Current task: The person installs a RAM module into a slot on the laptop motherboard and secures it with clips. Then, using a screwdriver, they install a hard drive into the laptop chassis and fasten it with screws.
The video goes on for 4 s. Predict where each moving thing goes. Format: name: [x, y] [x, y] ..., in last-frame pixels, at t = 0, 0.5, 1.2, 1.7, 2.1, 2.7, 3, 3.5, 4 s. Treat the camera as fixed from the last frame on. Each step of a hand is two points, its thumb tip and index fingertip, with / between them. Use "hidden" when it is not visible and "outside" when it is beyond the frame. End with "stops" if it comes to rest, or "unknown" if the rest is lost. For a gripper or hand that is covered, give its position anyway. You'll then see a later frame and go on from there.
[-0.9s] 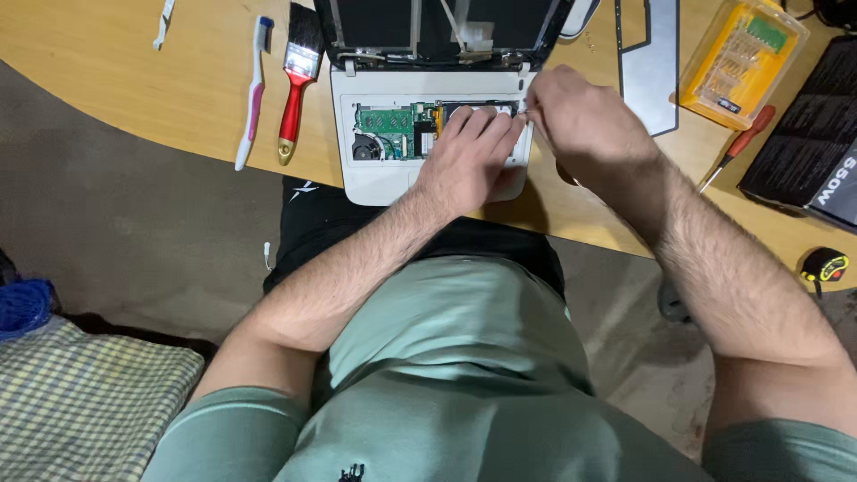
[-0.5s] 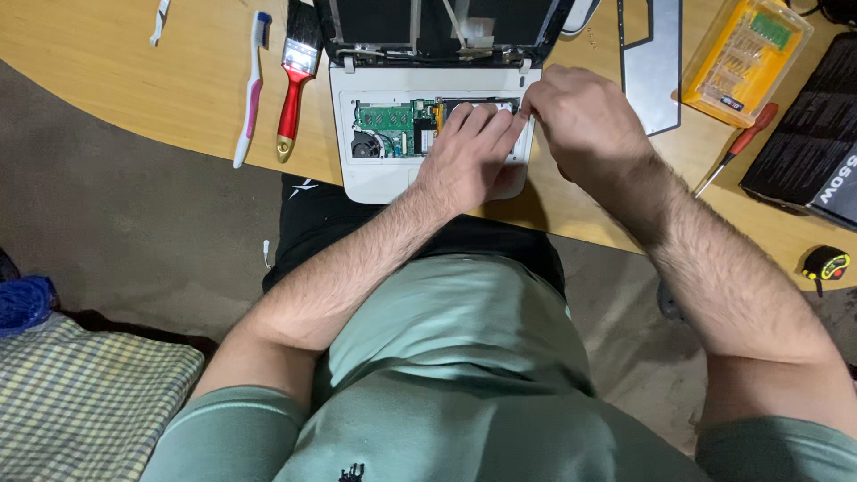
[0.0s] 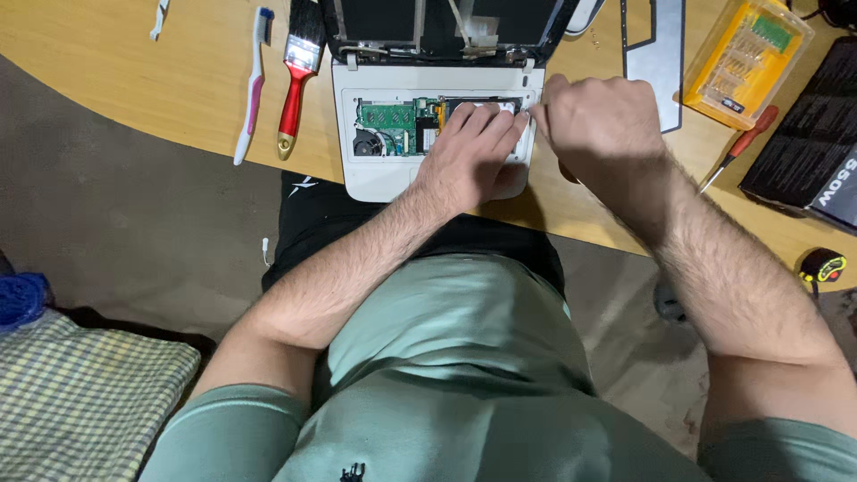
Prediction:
right hand: [534, 104]/[570, 110] [532, 95]/[559, 107] [538, 100]/[567, 116] [548, 83]/[570, 113] [551, 105]/[563, 116] [534, 96]/[561, 102] [537, 97]/[562, 113] [537, 96]/[558, 119] [539, 108]/[553, 115]

